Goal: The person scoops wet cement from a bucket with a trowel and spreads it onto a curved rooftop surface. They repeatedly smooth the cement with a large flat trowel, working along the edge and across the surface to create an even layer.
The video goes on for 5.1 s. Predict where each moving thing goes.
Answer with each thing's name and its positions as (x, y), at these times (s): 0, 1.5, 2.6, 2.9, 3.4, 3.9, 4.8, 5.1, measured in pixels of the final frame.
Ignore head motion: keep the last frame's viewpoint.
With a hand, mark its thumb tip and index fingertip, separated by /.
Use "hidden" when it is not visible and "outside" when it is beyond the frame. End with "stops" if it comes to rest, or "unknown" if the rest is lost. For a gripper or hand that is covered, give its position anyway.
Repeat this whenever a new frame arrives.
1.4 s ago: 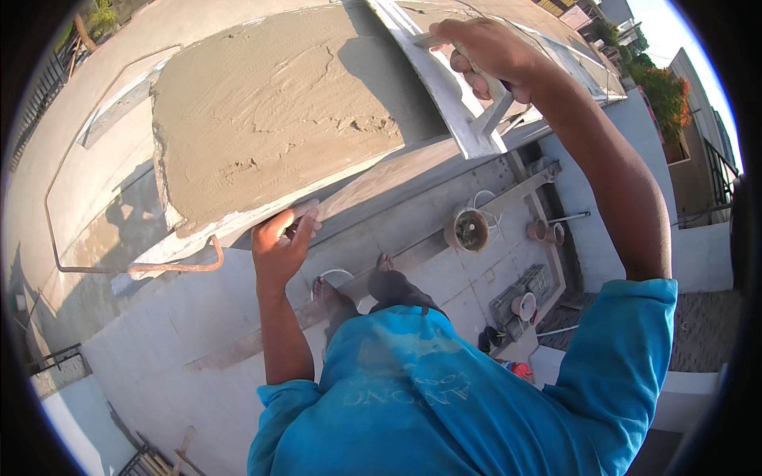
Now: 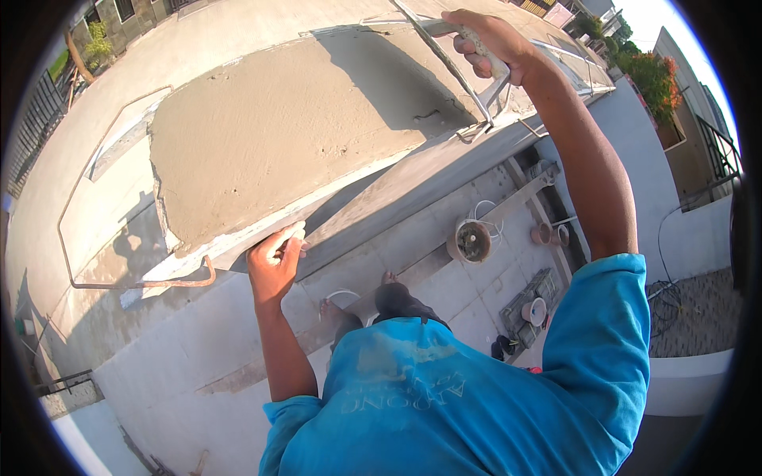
large white plastering float: (450, 65) (362, 27) (336, 125) (437, 81) (299, 143) (270, 110) (414, 106) (444, 98)
left hand: (297, 237)/(298, 224) (289, 246)/(293, 241) (296, 238)/(297, 230) (295, 234)/(293, 224) (301, 232)/(301, 226) (303, 229)/(302, 218) (290, 232)/(288, 224) (285, 233)/(283, 227)
right hand: (452, 17)/(440, 34) (344, 3)/(346, 8) (307, 86)/(314, 89) (403, 25)/(392, 38) (270, 92)/(272, 107) (188, 33)/(182, 55) (400, 72)/(382, 73) (435, 64)/(423, 70)

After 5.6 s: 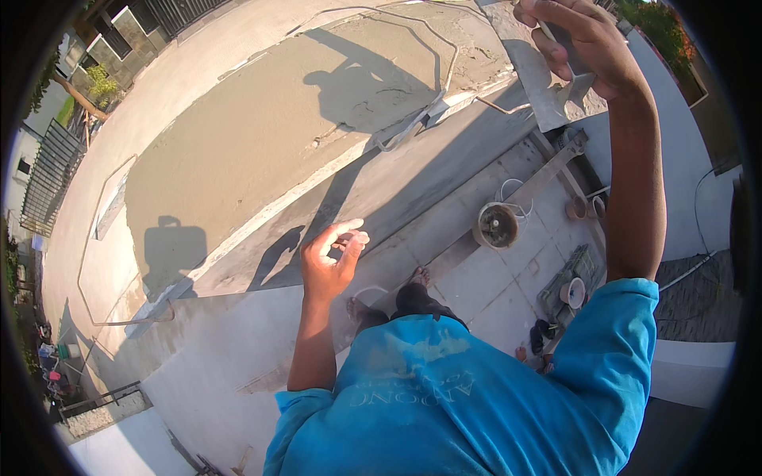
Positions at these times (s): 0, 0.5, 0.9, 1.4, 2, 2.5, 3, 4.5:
large white plastering float: (542, 59) (596, 141) (589, 146) (538, 196) (585, 153) (579, 154) (572, 149) (474, 46)
bent rebar clamp: (450, 65) (450, 65) (450, 65) (450, 65) (414, 37) (164, 158) (194, 224) (190, 140)
bent rebar clamp with rusty tip: (506, 71) (506, 71) (506, 71) (506, 71) (506, 71) (506, 71) (506, 71) (325, 68)
left hand: (362, 235)/(359, 224) (415, 166)/(408, 165) (380, 165)/(402, 176) (508, 179)/(498, 166) (420, 73)/(417, 53) (188, 152)/(169, 173) (214, 219)/(173, 245) (437, 156)/(395, 165)
right hand: (537, 6)/(516, 3) (600, 160)/(603, 150) (589, 162)/(592, 157) (542, 195)/(543, 194) (583, 153)/(584, 152) (579, 147)/(580, 149) (572, 141)/(573, 143) (464, 24)/(451, 31)

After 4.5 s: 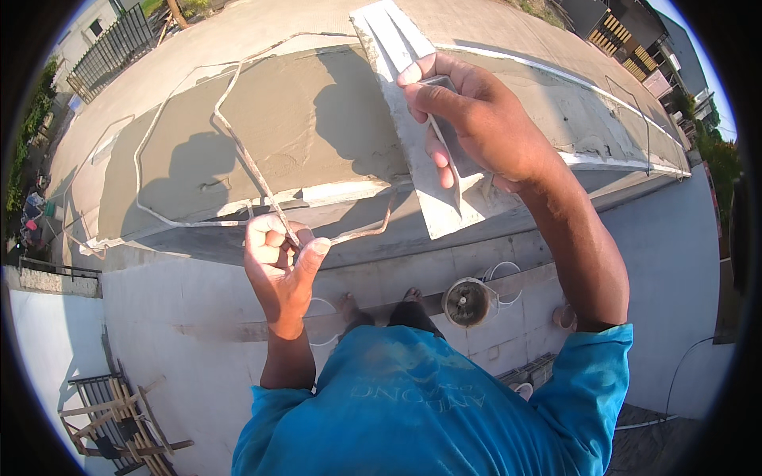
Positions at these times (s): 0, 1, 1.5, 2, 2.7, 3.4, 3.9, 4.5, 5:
large white plastering float: (423, 125) (544, 133) (646, 155) (607, 135) (478, 117) (560, 132) (582, 132) (583, 125) (498, 124)
left hand: (323, 240)/(281, 230) (301, 254)/(284, 234) (284, 255)/(286, 246) (349, 267)/(342, 260) (330, 265)/(326, 258) (307, 267)/(306, 264) (319, 281)/(318, 277) stops
right hand: (409, 91)/(405, 96) (548, 98)/(540, 100) (653, 132)/(648, 137) (607, 116)/(611, 130) (481, 81)/(486, 92) (563, 74)/(544, 83) (582, 109)/(582, 115) (590, 105)/(590, 120) (521, 94)/(516, 109)

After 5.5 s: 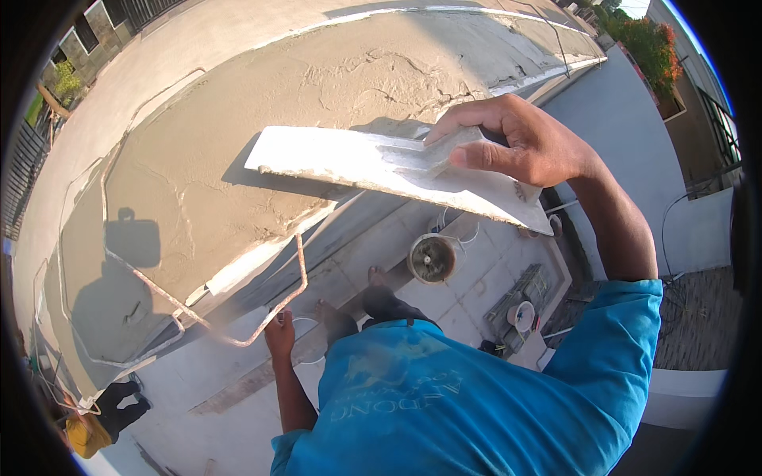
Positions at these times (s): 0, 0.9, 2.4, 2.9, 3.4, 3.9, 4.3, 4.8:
large white plastering float: (399, 170) (303, 157) (510, 69) (517, 64) (566, 133) (484, 233) (398, 230) (380, 264)
left hand: (286, 311)/(282, 309) (297, 303)/(293, 300) (313, 289)/(305, 288) (309, 294)/(303, 293) (296, 302)/(292, 301) (402, 267)/(403, 273) (396, 246)/(393, 251) (380, 276)/(378, 277)
right hand: (459, 153)/(438, 131) (260, 112)/(277, 111) (500, 39)/(483, 40) (512, 41)/(493, 38) (581, 120)/(566, 123) (488, 243)/(495, 239) (412, 252)/(410, 250) (417, 258)/(412, 268)

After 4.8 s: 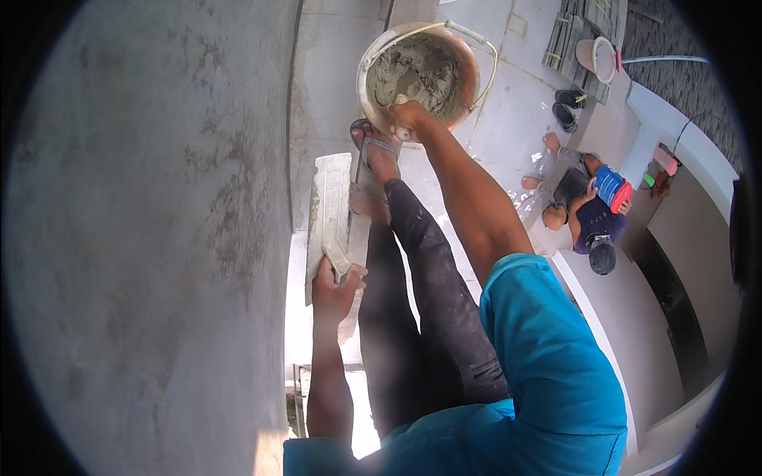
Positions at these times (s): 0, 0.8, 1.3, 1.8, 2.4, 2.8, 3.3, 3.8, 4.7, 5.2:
large white plastering float: (333, 232) (317, 110) (309, 107) (313, 89) (306, 77) (290, 136) (318, 301) (324, 439) (297, 438) (303, 448)
wooden-handled cement trowel: (404, 95) (420, 70) (419, 102) (410, 110) (405, 98) (423, 119) (602, 320) hidden hidden hidden
left hand: (351, 271)/(349, 260) (355, 102)/(340, 95) (347, 105)/(336, 99) (346, 103)/(335, 101) (343, 102)/(330, 94) (332, 174)/(323, 171) (349, 349)/(320, 330) (358, 448)/(319, 427) (352, 452)/(310, 424) (360, 456)/(323, 435)
right hand: (382, 102)/(389, 113) (435, 94)/(432, 79) (426, 122)/(433, 117) (411, 119)/(416, 133) (409, 110)/(408, 123) (437, 145)/(426, 143) (588, 339)/(573, 314) unknown

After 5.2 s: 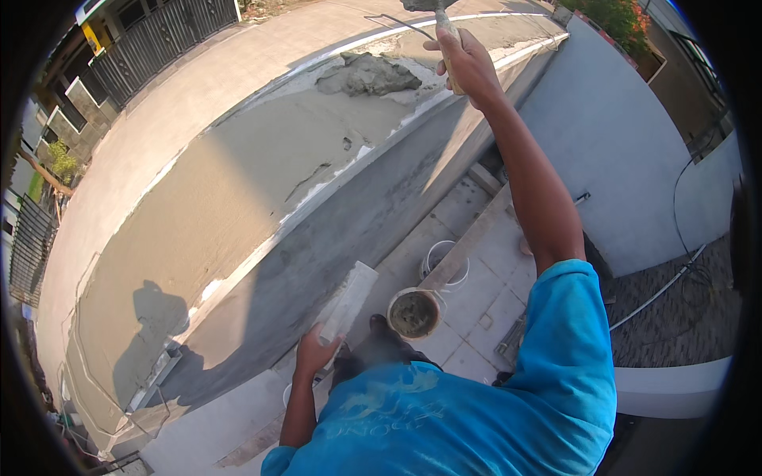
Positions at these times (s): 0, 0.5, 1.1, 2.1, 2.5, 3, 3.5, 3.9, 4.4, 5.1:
large white plastering float: (344, 307) (339, 311) (341, 320) (379, 282) (382, 286) (393, 274) (390, 272) (377, 286) (372, 302) (375, 299)
wooden-handled cement trowel: (439, 14) (506, 25) (500, 256) (419, 327) (416, 338) (404, 328) (407, 321) (412, 330) (452, 339) (478, 329)
dark bent rebar clamp: (419, 30) (484, 20) (484, 33) hidden hidden hidden hidden hidden hidden hidden
left hand: (342, 338)/(330, 330) (340, 339)/(328, 333) (332, 339)/(326, 336) (392, 299)/(380, 294) (395, 298)/(382, 297) (395, 294)/(385, 289) (392, 291)/(384, 288) (377, 306)/(367, 302) (364, 318)/(360, 314) (370, 296)/(369, 298)
right hand: (441, 32)/(437, 42) (504, 19)/(495, 27) (488, 274)/(486, 277) (423, 338)/(424, 336) (419, 345)/(421, 340) (403, 332)/(401, 338) (406, 327)/(402, 328) (413, 342)/(409, 340) (457, 360)/(450, 356) (492, 355)/(481, 351)

